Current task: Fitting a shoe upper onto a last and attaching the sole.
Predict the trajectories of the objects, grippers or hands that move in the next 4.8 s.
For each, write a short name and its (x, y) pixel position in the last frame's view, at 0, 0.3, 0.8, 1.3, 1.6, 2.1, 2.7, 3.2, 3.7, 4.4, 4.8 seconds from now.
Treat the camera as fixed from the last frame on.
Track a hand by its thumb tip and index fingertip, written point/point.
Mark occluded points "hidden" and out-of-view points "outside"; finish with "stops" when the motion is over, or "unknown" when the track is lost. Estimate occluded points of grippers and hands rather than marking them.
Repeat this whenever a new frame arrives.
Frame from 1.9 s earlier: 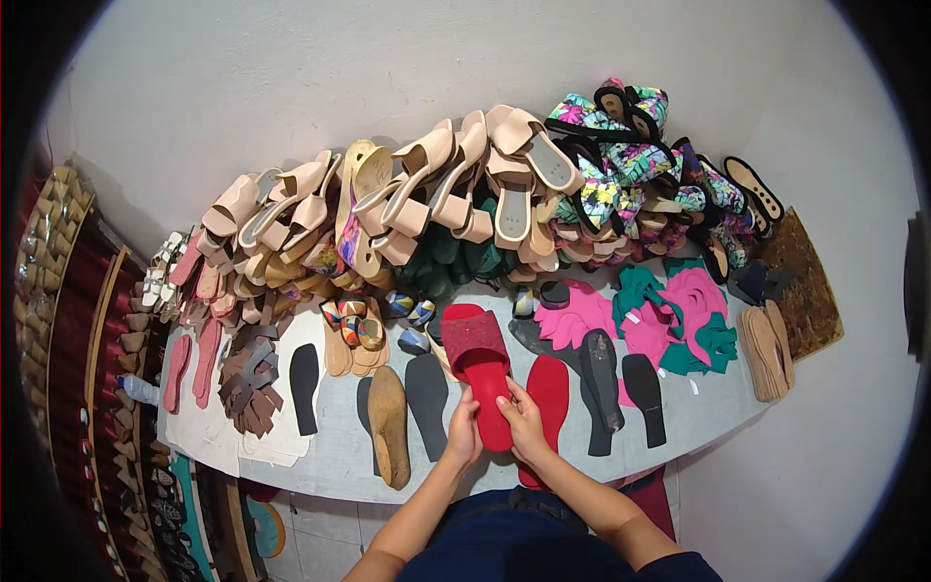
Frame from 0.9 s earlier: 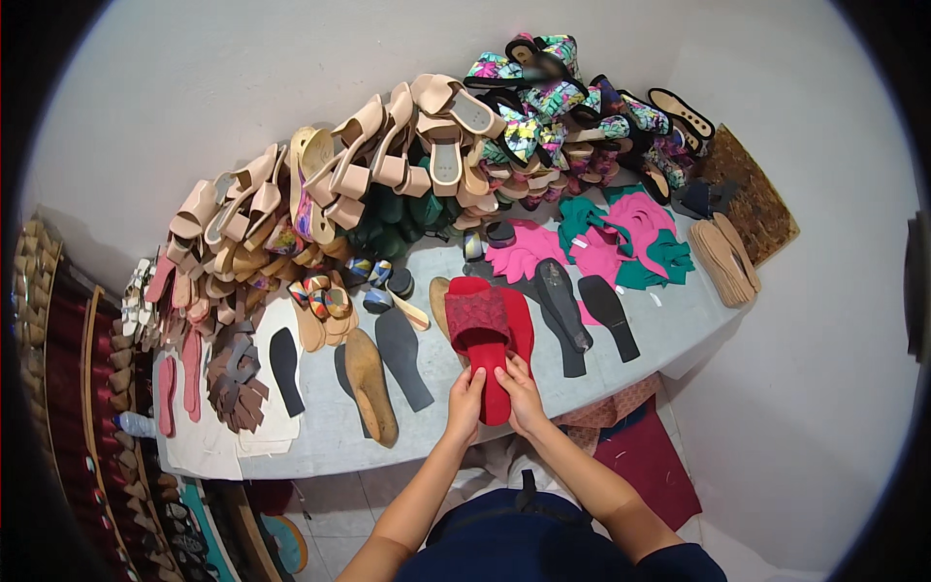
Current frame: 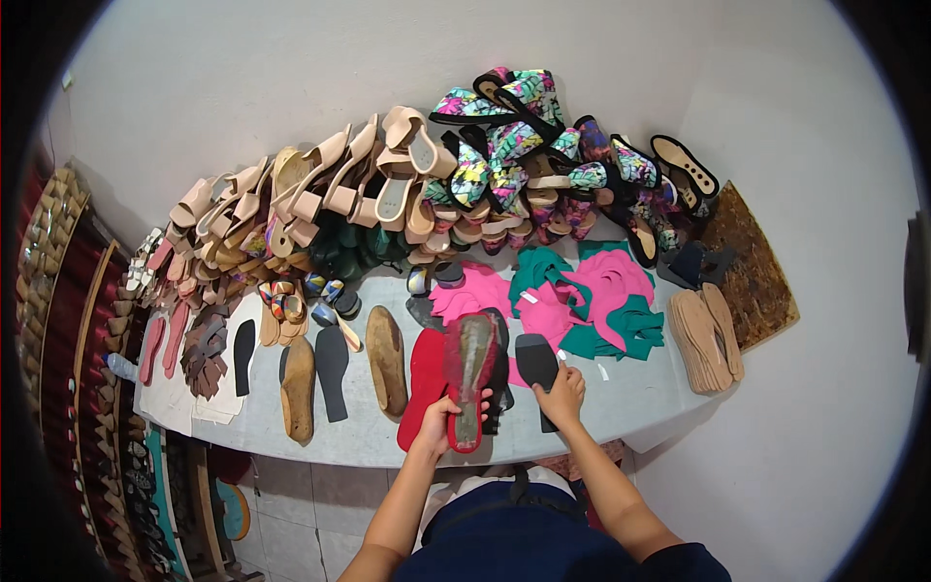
red slide sandal: (468, 380) (463, 377) (451, 372) (431, 363) (420, 364) (425, 363) (422, 360) (413, 363) (402, 360) (288, 351) (225, 347)
black square-heeled outsole: (540, 377) (539, 379) (523, 386) (531, 373) (541, 374) (555, 375) stops
dark outsole with a glued side: (498, 356) (498, 356) (498, 356) (498, 356) (498, 356) (497, 354) (541, 365) (536, 360) stops
left hand: (457, 407)/(480, 387) (458, 404)/(474, 381) (447, 398)/(462, 377) (425, 391)/(442, 368) (414, 390)/(432, 368) (416, 388)/(435, 368) (416, 385)/(434, 366) (405, 387)/(426, 368) (393, 386)/(412, 365) (282, 360)/(304, 352) (212, 347)/(236, 347)
right hand: (540, 386)/(564, 362) (543, 384)/(563, 360) (525, 389)/(524, 366) (518, 386)/(534, 361) (542, 371)/(560, 354) (490, 386)/(508, 362) (543, 381)/(558, 367) (528, 385)/(556, 366) (483, 385)/(508, 360) (320, 357)/(321, 336) (270, 356)/(275, 340)

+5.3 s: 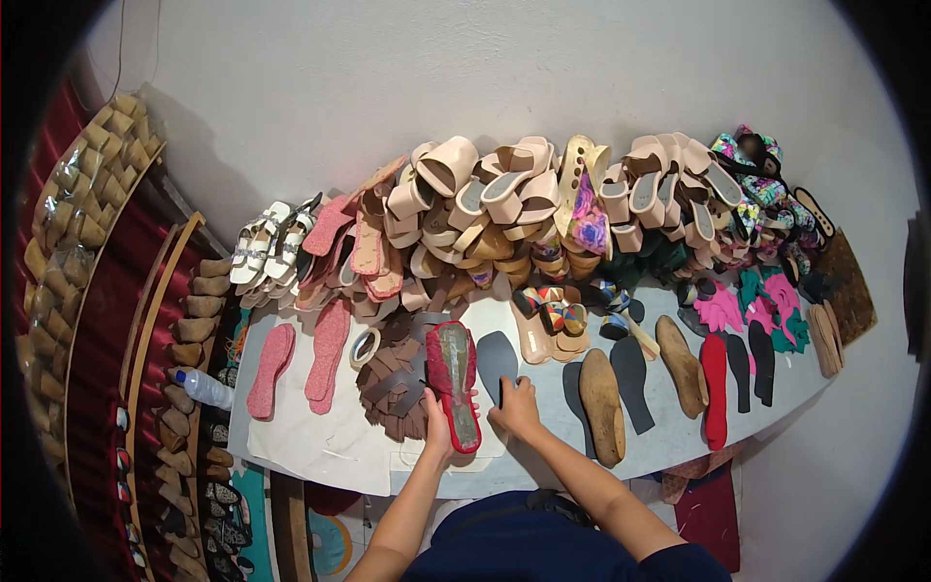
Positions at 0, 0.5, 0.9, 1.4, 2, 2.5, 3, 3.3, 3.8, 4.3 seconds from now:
red slide sandal: (455, 386) (475, 386) (486, 382) (487, 380) (484, 374) (481, 371) (481, 370) (479, 368) (498, 377) (501, 377)
black outsole: (499, 375) (512, 372) (518, 373) (505, 373) (505, 371) (503, 368) (502, 363) (498, 361) (513, 372) (515, 374)
left hand: (424, 388)/(468, 385) (446, 386)/(487, 386) (461, 384)/(503, 387) (472, 386)/(495, 385) (475, 386)/(500, 381) (472, 381)/(499, 375) (473, 381)/(505, 375) (490, 379)/(507, 377) (518, 392)/(523, 385) (525, 401)/(528, 387)
right hand: (497, 407)/(507, 376) (520, 400)/(520, 373) (521, 405)/(524, 372) (510, 414)/(510, 382) (499, 412)/(503, 381) (495, 409)/(500, 379) (496, 406)/(501, 377) (503, 405)/(501, 380) (498, 303)/(505, 293) (508, 296)/(514, 297)

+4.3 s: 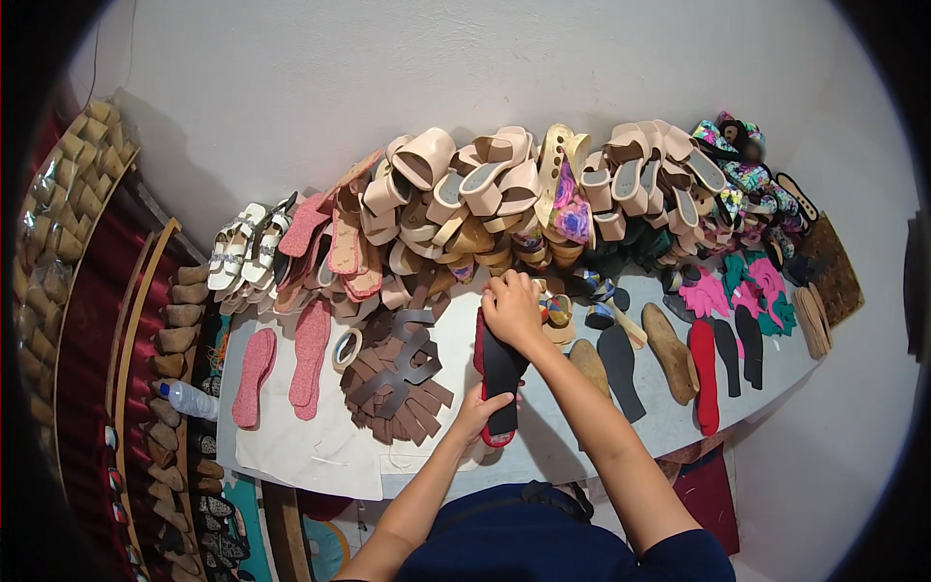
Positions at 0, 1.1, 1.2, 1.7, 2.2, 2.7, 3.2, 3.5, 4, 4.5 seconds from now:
red slide sandal: (486, 372) (501, 369) (499, 370) (491, 396) (481, 377) (448, 370) (448, 370) (450, 365) (444, 358) (450, 366)
black outsole: (500, 370) (517, 369) (515, 370) (505, 395) (495, 375) (460, 366) (461, 365) (463, 358) (456, 351) (464, 358)
multicolored patterned block heel: hidden (507, 292) (506, 294) (508, 299) (509, 294) (494, 313) (495, 312) (493, 312) (498, 316) (516, 442)
left hand: (512, 396)/(514, 381) (493, 424)/(516, 400) (492, 425)/(513, 404) (485, 438)/(502, 428) (476, 424)/(494, 411) (458, 408)/(471, 392) (457, 408)/(468, 390) (459, 403)/(471, 383) (458, 383)/(466, 377) (453, 379)/(462, 378)
right hand: (489, 290)/(495, 290) (520, 273)/(524, 310) (520, 277)/(522, 314) (502, 319)/(506, 346) (499, 293)/(504, 313) (500, 330)/(498, 315) (520, 311)/(513, 298) (505, 328)/(502, 311) (500, 331)/(508, 307) (532, 446)/(506, 434)

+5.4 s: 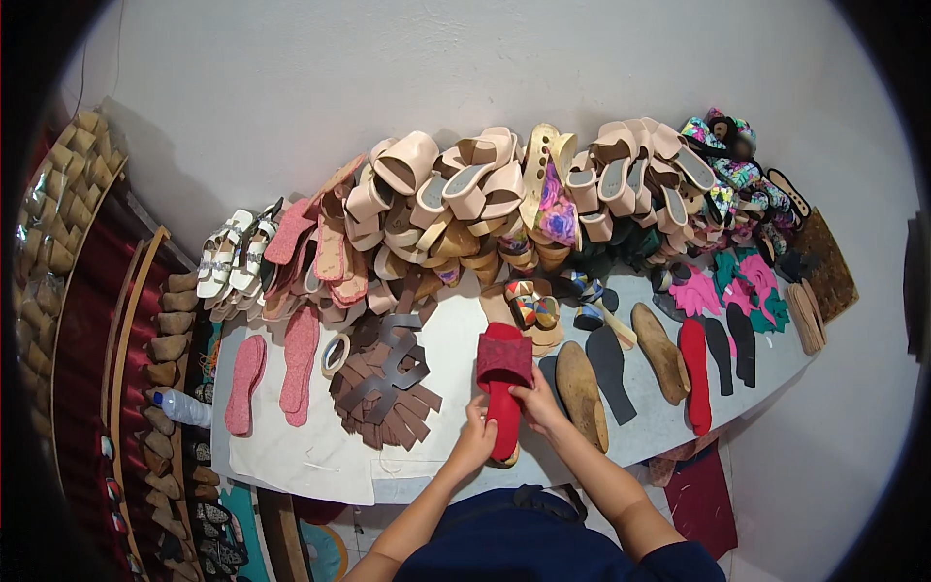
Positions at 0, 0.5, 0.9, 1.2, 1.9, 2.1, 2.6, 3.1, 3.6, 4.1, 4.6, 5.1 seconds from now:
red slide sandal: (503, 390) (505, 391) (508, 405) stops
left hand: (493, 420)/(481, 395) (501, 427)/(497, 412) (500, 440)/(496, 426) (500, 442)/(494, 427) (504, 456)/(494, 448) (503, 457)/(491, 449) (501, 460)/(498, 451) (502, 450)/(491, 447) (503, 442)/(490, 444) (500, 445)/(493, 446) (501, 446)/(494, 451) (503, 448)/(503, 454)
right hand: (509, 389)/(519, 357) (511, 384)/(519, 365) (514, 399)/(525, 385) (514, 402)/(530, 388) (506, 457)/(519, 427) (504, 457)/(520, 426) (504, 458)/(512, 437) (508, 449)/(513, 441) (509, 438)/(513, 433) (509, 446)/(511, 438) (511, 448)/(519, 436) (510, 451)/(508, 451)

